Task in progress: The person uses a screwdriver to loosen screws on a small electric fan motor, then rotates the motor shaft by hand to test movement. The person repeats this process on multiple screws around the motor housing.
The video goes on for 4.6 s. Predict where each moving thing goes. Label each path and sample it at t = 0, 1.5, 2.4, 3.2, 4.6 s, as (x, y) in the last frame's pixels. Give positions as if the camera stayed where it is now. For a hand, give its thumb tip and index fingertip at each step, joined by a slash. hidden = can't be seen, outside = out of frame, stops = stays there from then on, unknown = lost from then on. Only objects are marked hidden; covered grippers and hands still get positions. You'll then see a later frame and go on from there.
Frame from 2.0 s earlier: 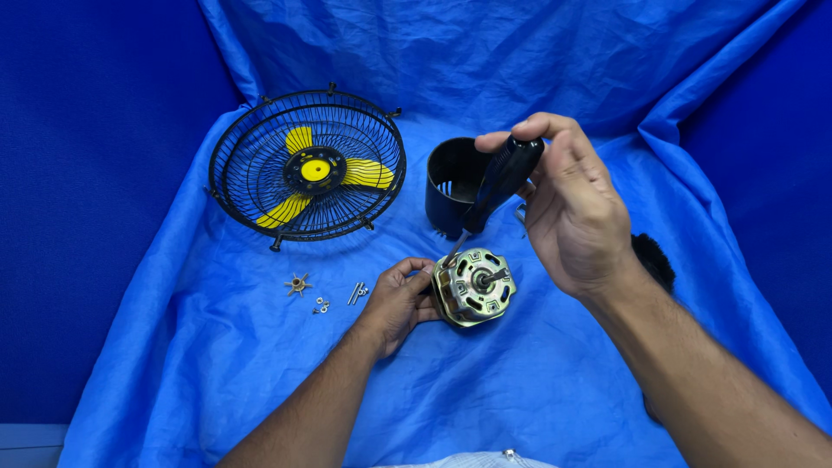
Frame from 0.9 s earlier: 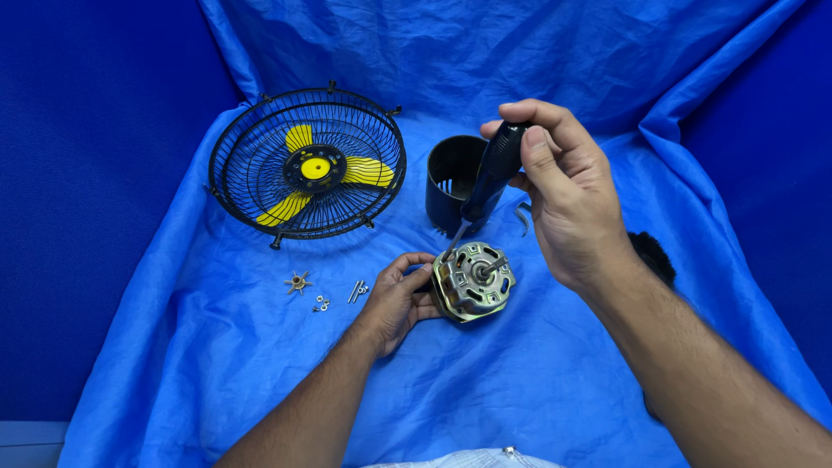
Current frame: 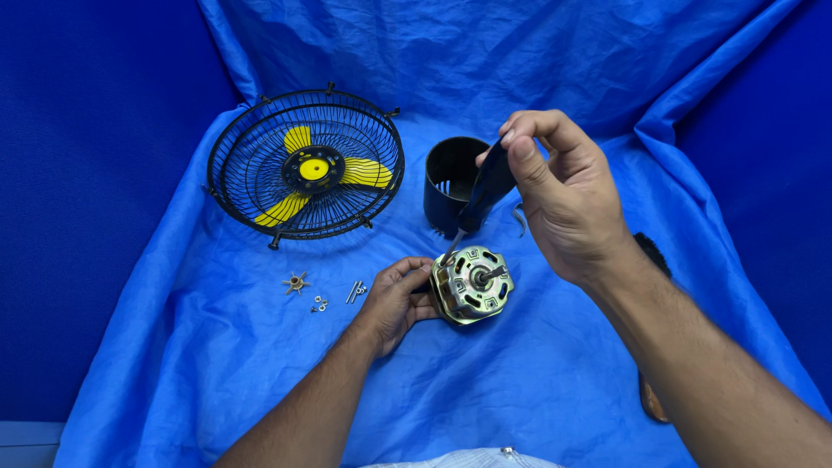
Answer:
black-handled screwdriver: (485, 190) (484, 191) (494, 196) (510, 197) (520, 189)
right hand: (523, 137)/(509, 133) (501, 150)/(500, 141) (525, 174)/(519, 138) (550, 168)/(526, 150) (577, 156)/(544, 140)

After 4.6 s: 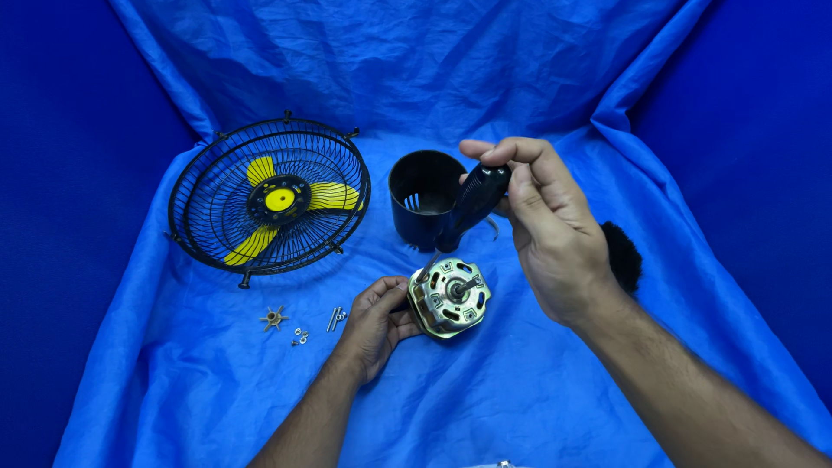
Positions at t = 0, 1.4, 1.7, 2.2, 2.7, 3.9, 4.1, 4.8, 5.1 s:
black-handled screwdriver: (469, 208) (467, 204) (463, 204) (468, 200) (459, 203) (451, 207) (448, 204) (458, 207) (457, 204)
right hand: (518, 170)/(486, 158) (504, 172)/(481, 156) (508, 173)/(480, 154) (508, 159)/(480, 145) (477, 194)/(472, 155) (458, 191)/(474, 173) (467, 186)/(461, 155) (469, 177)/(479, 159) (484, 184)/(472, 154)

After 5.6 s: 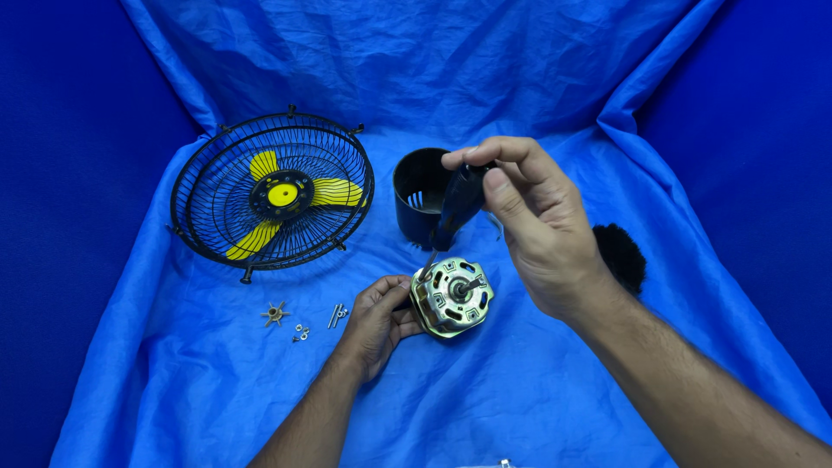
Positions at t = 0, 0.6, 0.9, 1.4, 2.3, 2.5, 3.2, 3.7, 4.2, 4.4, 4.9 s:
black-handled screwdriver: (456, 207) (459, 199) (454, 209) (447, 214) (445, 217) (449, 214) (437, 226) (453, 223) (443, 222) stops
right hand: (487, 175)/(470, 162) (494, 159)/(468, 147) (469, 180)/(475, 161) (482, 193)/(450, 171) (482, 181)/(458, 178) (489, 196)/(469, 182) (450, 204)/(449, 191) (469, 199)/(486, 186) (474, 204)/(456, 183) (465, 206)/(461, 194) (483, 205)/(456, 189)

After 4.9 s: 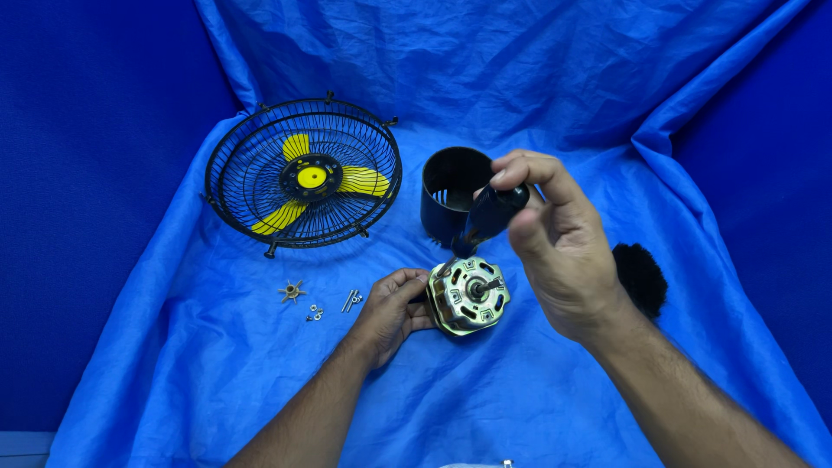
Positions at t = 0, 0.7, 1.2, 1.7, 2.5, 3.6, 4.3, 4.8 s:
black-handled screwdriver: (484, 220) (481, 215) (501, 219) (496, 219) (480, 211) (468, 209) (483, 208) (476, 216)
right hand: (527, 203)/(499, 184) (503, 192)/(492, 172) (528, 206)/(533, 195) (524, 199)/(525, 188) (528, 186)/(496, 173) (492, 187)/(481, 164) (528, 179)/(508, 153) (509, 190)/(494, 180)

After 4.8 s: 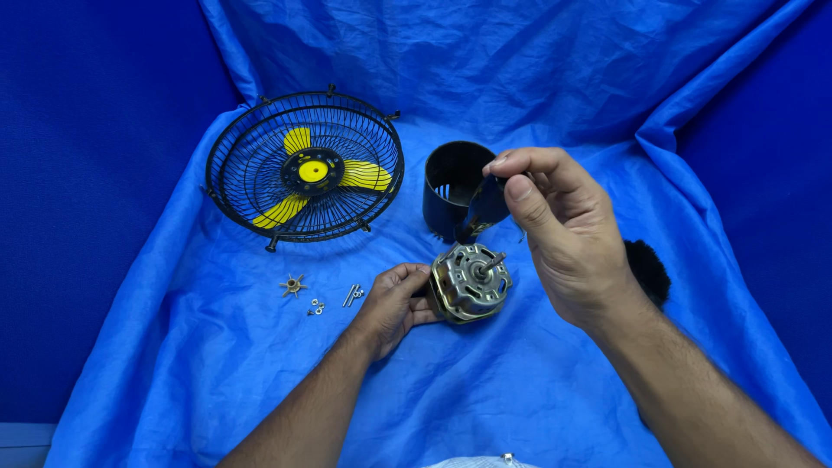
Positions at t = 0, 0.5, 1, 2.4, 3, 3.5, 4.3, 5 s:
black-handled screwdriver: (484, 209) (506, 201) (495, 205) (488, 215) (484, 212) (484, 209) (485, 203) (490, 205)
right hand: (518, 183)/(503, 173) (563, 159)/(523, 152) (546, 180)/(522, 156) (544, 184)/(510, 169) (533, 188)/(498, 178) (532, 180)/(497, 174) (529, 179)/(507, 170) (524, 176)/(507, 165)

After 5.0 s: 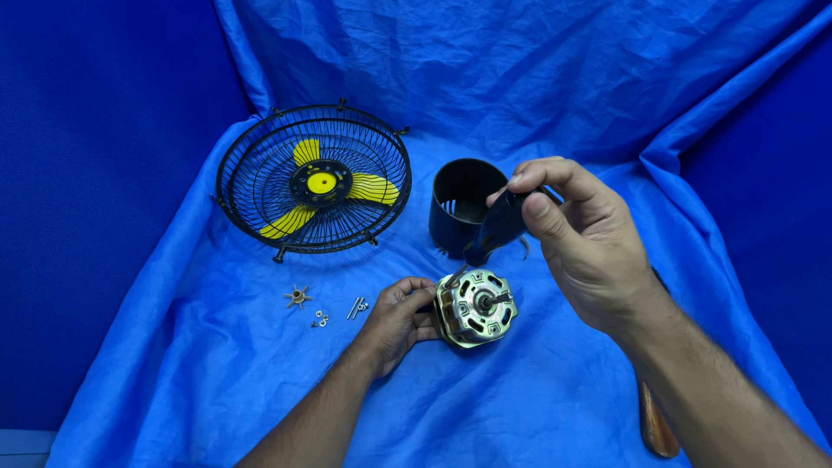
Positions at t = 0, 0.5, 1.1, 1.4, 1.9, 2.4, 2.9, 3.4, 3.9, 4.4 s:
right hand: (532, 199)/(515, 187) (514, 217)/(506, 187) (515, 211)/(515, 211) (542, 201)/(521, 172) (554, 183)/(525, 173) (548, 192)/(518, 181) (545, 187)/(515, 185) (530, 200)/(512, 182) (534, 199)/(509, 186) (529, 195)/(518, 195)

